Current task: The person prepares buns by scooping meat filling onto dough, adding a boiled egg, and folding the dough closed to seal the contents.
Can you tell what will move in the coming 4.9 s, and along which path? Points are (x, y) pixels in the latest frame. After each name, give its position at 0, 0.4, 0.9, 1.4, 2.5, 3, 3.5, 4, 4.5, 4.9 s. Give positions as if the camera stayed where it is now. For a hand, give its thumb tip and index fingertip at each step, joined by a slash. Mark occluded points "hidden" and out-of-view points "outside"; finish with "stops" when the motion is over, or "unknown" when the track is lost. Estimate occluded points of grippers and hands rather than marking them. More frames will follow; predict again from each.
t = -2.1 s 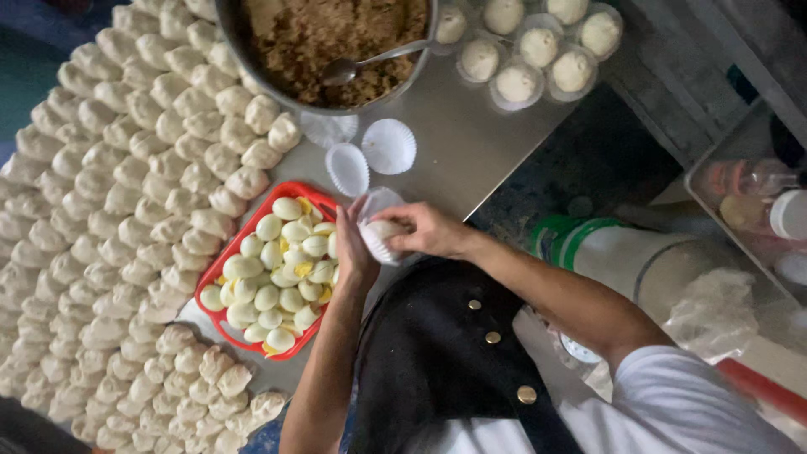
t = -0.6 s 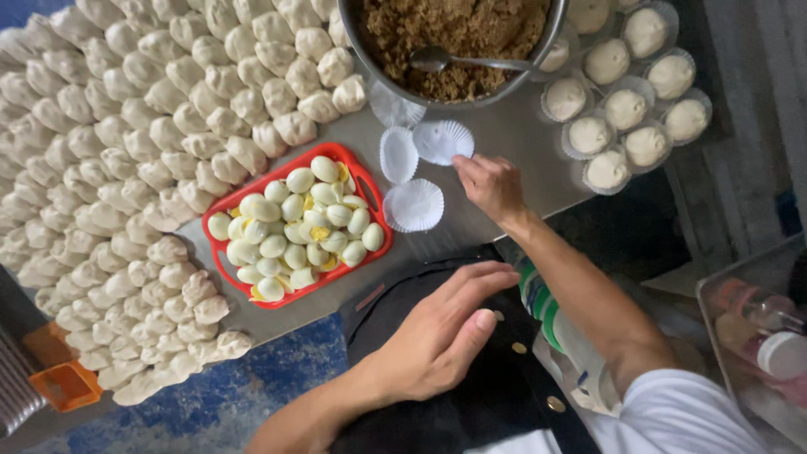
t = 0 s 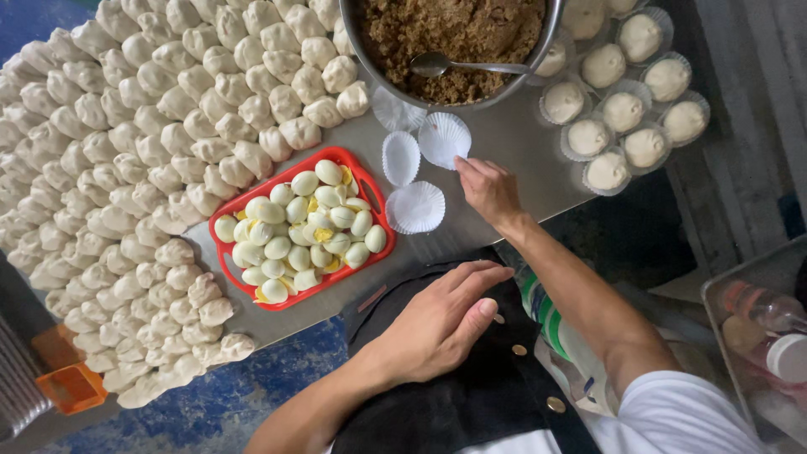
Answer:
thin white paper liner: (397, 108) (397, 108) (397, 108) (397, 108) (395, 159) (427, 162) (422, 157) (414, 149) (453, 120) (460, 159)
white paper liner: (444, 140) (446, 144) (448, 75) (444, 139) (453, 174) (453, 174) (453, 174) (453, 174) (453, 174) hidden
thin white paper liner: hidden hidden hidden hidden hidden (394, 207) (393, 214) (390, 227) (424, 199) (393, 147)
left hand: (494, 305)/(510, 271) (495, 307)/(506, 274) (502, 315)/(512, 281) (386, 143)/(388, 142) (383, 192)/(378, 215) (380, 198)/(376, 222) (371, 209)/(368, 228) (365, 217)/(371, 233) (393, 200)/(398, 196) (367, 163)/(378, 166)
right hand: (462, 173)/(456, 160) (470, 174)/(466, 162) (473, 116)/(464, 122) (463, 166)/(462, 144) (408, 126)/(400, 112) (411, 123)/(403, 120) (465, 79)/(456, 44) (434, 148)/(433, 138) (481, 99)/(478, 95) (481, 145)/(482, 142)

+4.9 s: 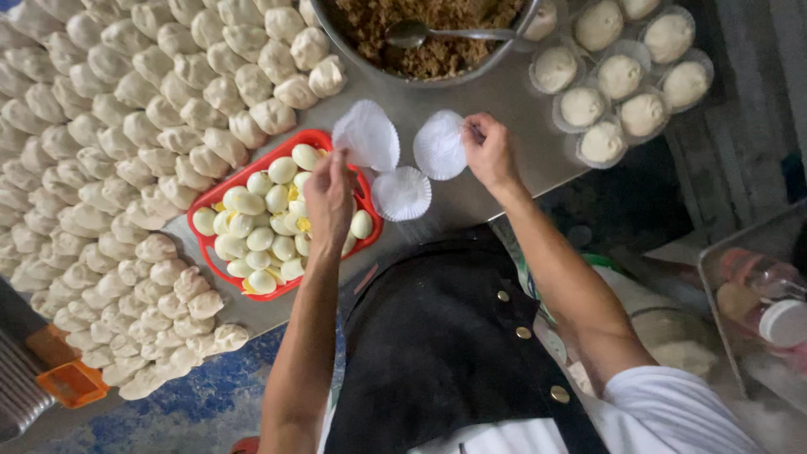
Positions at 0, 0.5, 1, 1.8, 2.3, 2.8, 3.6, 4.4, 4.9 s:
dough piece for a bun: (206, 304) (206, 304) (206, 304) (206, 304) (206, 304) (206, 304) (261, 316) (250, 336) (350, 274)
oval white paper liner: (378, 142) (378, 142) (388, 141) (428, 132) (442, 135) (421, 120) stops
white paper liner: (401, 193) (401, 193) (412, 210) (462, 148) hidden hidden hidden hidden hidden
thin white paper liner: (366, 136) (442, 151) (442, 149) hidden hidden hidden hidden hidden hidden
left hand: (341, 154)/(355, 156) (431, 159)/(429, 171) (381, 148)/(390, 154) (400, 128)/(403, 134) (420, 140)/(421, 146) (319, 229)/(327, 223) (228, 318)/(242, 282) (137, 286)/(198, 193) (371, 286)/(374, 276)
right hand: (463, 128)/(465, 124) (480, 157)/(487, 162) (425, 211)/(433, 206) (464, 160)/(476, 164) (456, 156)/(478, 133) (415, 129)/(422, 115) (236, 334)/(233, 316) (185, 336)/(155, 261) (363, 262)/(356, 254)

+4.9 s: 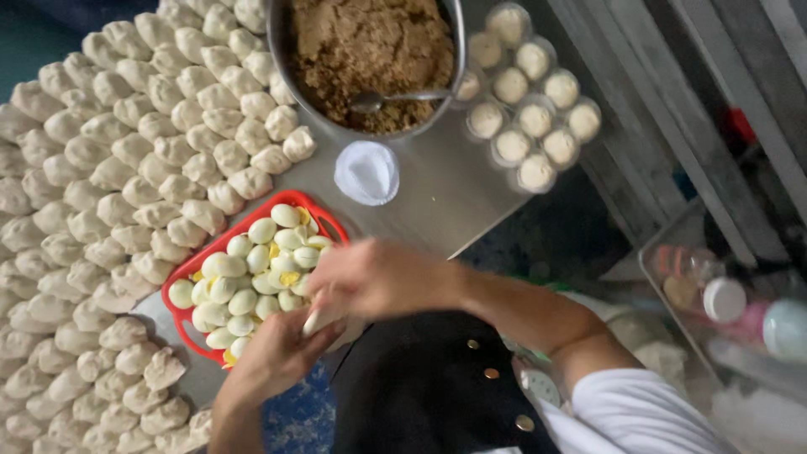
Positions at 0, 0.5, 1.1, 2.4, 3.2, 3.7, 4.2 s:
metal spoon: (401, 97) (388, 104) (359, 122) (361, 137) (364, 117) (374, 94) (389, 128)
dough piece for a bun: (315, 319) (375, 261) (342, 162) (306, 177) (336, 128) (343, 136) (332, 168)
left hand: (335, 333)/(337, 325) (377, 262)/(379, 254) (339, 158)/(341, 145) (279, 171)/(289, 154) (328, 123)/(324, 110) (327, 129)/(331, 118) (308, 172)/(320, 148)
right hand: (330, 295)/(322, 288) (413, 113)/(419, 103) (384, 133)/(369, 125) (391, 140)/(378, 138) (399, 140)/(384, 119) (411, 124)/(396, 101) (406, 132)/(399, 124)

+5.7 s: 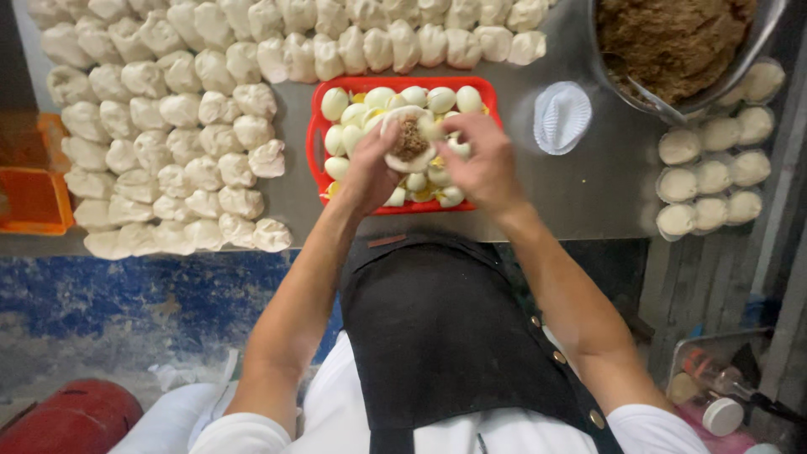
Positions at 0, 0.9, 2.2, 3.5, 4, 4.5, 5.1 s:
dough piece for a bun: (409, 139) (475, 120) (491, 165) (526, 161) (513, 157) (518, 165) (524, 178)
boiled egg piece: (451, 143) (473, 123) hidden hidden hidden hidden hidden
left hand: (393, 123)/(412, 110) (487, 133)/(480, 94) (479, 166)/(506, 142) (540, 152)/(544, 135) (519, 126)/(516, 119) (521, 122)/(537, 149) (533, 131)/(540, 90)
right hand: (437, 146)/(442, 129) (502, 144)/(516, 134) (498, 172)/(509, 161) (537, 180)/(553, 140) (537, 169)/(542, 156) (542, 178)/(553, 160) (535, 195)/(552, 171)

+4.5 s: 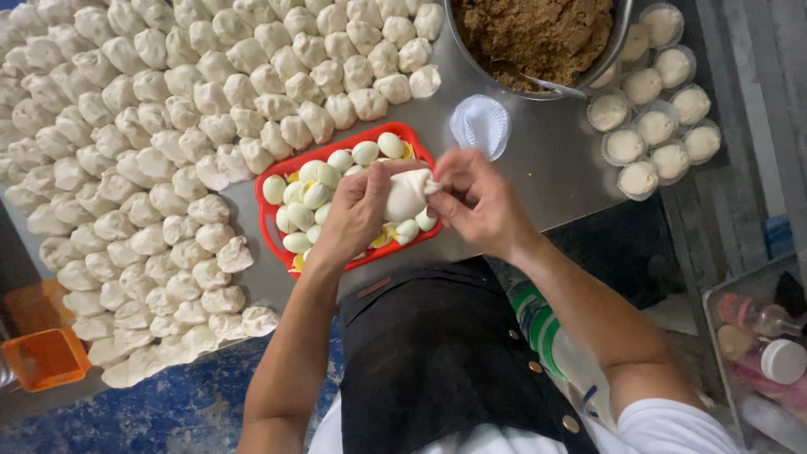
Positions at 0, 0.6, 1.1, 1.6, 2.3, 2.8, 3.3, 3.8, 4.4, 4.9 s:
dough piece for a bun: (407, 193) (413, 204) (465, 211) (492, 133) (557, 167) (592, 164) (650, 169) (615, 149) (597, 124) (560, 114)
dough piece for a bun: (235, 255) (235, 255) (235, 255) (235, 255) (235, 255) (235, 255) (235, 255) (235, 255) (235, 255) (214, 244)
translucent paper liner: hidden hidden hidden (473, 129) (571, 156) (605, 149) (529, 160) (600, 147) (583, 132) (546, 125)
left hand: (382, 161)/(423, 171) (400, 163)/(399, 124) (455, 175)/(463, 161) (462, 130)/(472, 146) (463, 137)/(467, 143) (564, 170)/(545, 152) (512, 128)/(526, 147) (664, 290)/(640, 232) (487, 254)/(484, 220) (205, 296)/(221, 279)
right hand: (434, 196)/(439, 176) (430, 214)/(432, 190) (469, 225)/(468, 187) (487, 137)/(489, 124) (551, 181)/(571, 154) (584, 191)/(605, 156) (638, 188)/(669, 158) (601, 159)/(645, 129) (591, 130)/(632, 91) (219, 256)/(202, 240)

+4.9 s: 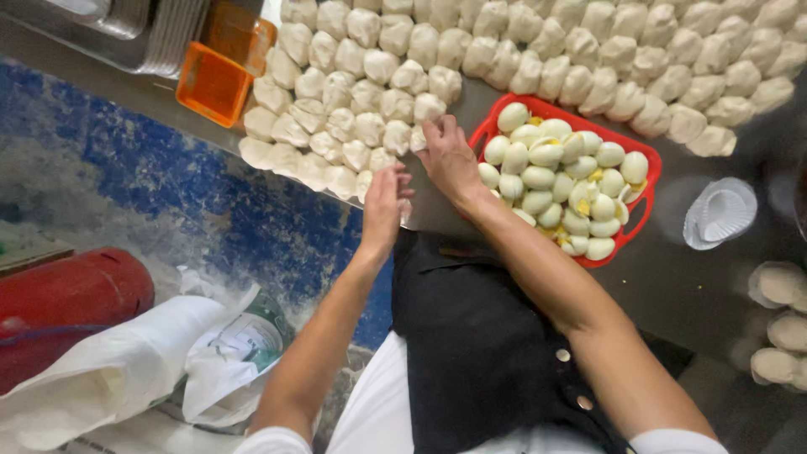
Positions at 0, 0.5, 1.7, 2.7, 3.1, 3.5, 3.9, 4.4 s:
metal spoon: outside outside outside (748, 225) (794, 227) (785, 235) (742, 255) outside
dough piece for a bun: (424, 136) (445, 205) (653, 280) (684, 275) (686, 228) (684, 232) (713, 239) outside
left hand: (388, 172)/(403, 168) (418, 126)/(472, 108) (652, 288)/(650, 259) (691, 265)/(693, 262) (690, 232)/(694, 220) (693, 232)/(697, 221) (722, 241)/(725, 234) outside
right hand: (419, 149)/(424, 126) (461, 193)/(459, 181) (674, 291)/(681, 277) (791, 266)/(786, 267) outside outside (787, 281)/(773, 263) outside

